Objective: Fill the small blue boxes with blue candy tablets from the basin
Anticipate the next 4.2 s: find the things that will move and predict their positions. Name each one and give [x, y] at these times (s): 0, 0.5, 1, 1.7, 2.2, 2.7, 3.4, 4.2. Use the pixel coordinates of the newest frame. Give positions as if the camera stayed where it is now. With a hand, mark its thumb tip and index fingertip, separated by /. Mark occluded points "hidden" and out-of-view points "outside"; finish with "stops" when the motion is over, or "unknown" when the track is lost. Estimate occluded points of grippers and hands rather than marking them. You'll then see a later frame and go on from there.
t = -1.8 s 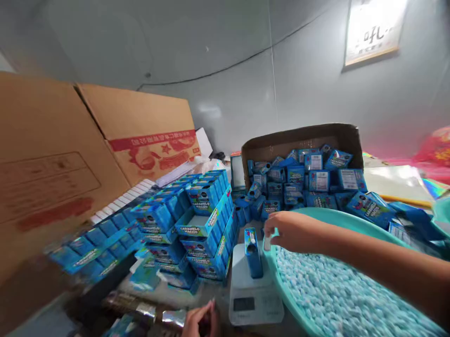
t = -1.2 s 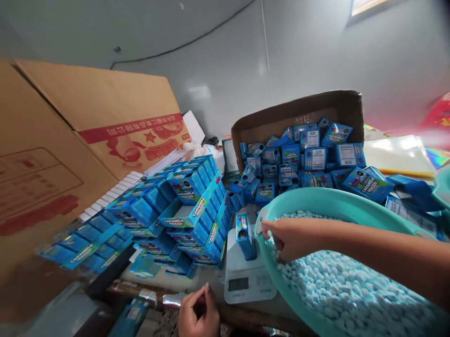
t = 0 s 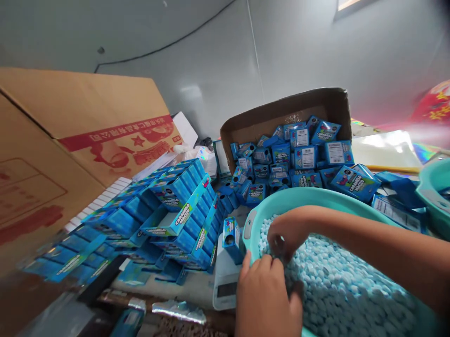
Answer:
left hand: [290, 280]/[289, 272] [301, 295]/[306, 297] [320, 306]/[320, 298] [322, 302]/[330, 287] [324, 304]/[326, 288] [321, 300]/[326, 288] [227, 235]/[232, 231] [262, 241]/[265, 235]
right hand: [290, 266]/[281, 260] [286, 242]/[276, 236] [282, 240]/[280, 236] [280, 240]/[281, 236] [280, 240]/[280, 236] [280, 244]/[282, 236] [281, 246]/[284, 238] [282, 246]/[283, 239]

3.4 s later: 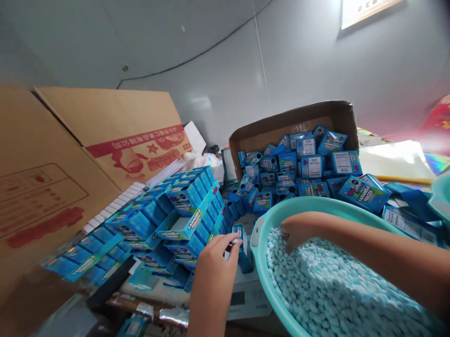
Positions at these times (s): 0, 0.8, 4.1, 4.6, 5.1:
small blue candy box: [243, 249] [243, 249] [171, 221] [174, 207] [174, 207]
left hand: [237, 240]/[241, 237] [270, 247]/[273, 241] [195, 197]/[181, 195] unknown

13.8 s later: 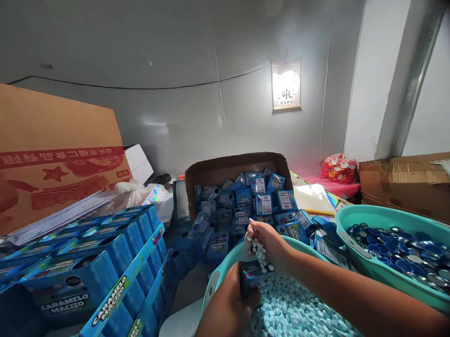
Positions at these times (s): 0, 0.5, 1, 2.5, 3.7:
small blue candy box: [255, 280] [250, 277] [245, 269] [238, 264] [227, 257]
left hand: [257, 295]/[255, 262] [252, 289]/[251, 267] [251, 275]/[246, 255] [246, 266]/[238, 253] [236, 258]/[229, 250]
right hand: [249, 219]/[250, 235] [251, 218]/[254, 236] [249, 222]/[248, 238] [238, 236]/[236, 242] [239, 306]/[249, 307]

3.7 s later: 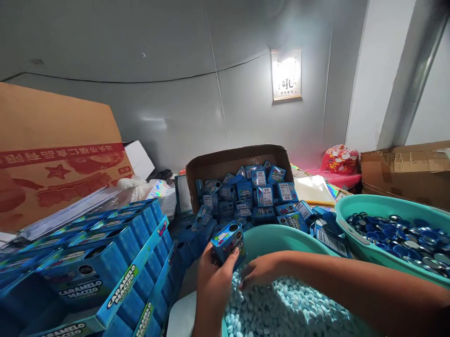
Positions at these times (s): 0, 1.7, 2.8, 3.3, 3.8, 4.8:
small blue candy box: [229, 246] [232, 250] [250, 266] [259, 272] [260, 270] hidden
handful of blue candy tablets: hidden [255, 314] [263, 235] [260, 232] [261, 230] [262, 236]
left hand: [238, 247]/[232, 240] [239, 250]/[230, 241] [254, 274]/[253, 262] [262, 283]/[262, 266] [264, 282]/[263, 264] unknown
right hand: [242, 290]/[252, 291] [272, 333]/[248, 315] [249, 222]/[254, 225] [249, 214]/[255, 219] stops

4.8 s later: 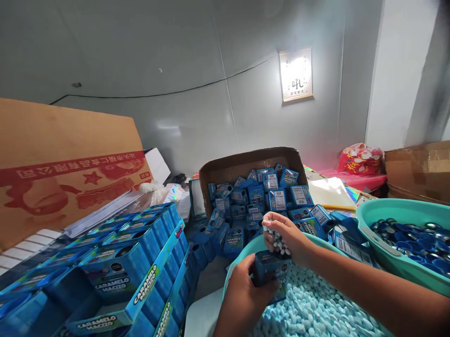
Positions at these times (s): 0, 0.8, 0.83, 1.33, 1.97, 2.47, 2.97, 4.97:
small blue candy box: hidden [271, 274] [271, 274] [270, 274] [269, 271] [268, 266] [269, 269] [251, 273]
right hand: [263, 221]/[266, 226] [264, 224]/[268, 229] [264, 224]/[268, 229] [268, 221]/[275, 237] [268, 223]/[275, 237] [272, 218]/[277, 232] [274, 216]/[278, 231] [256, 251]/[249, 250]

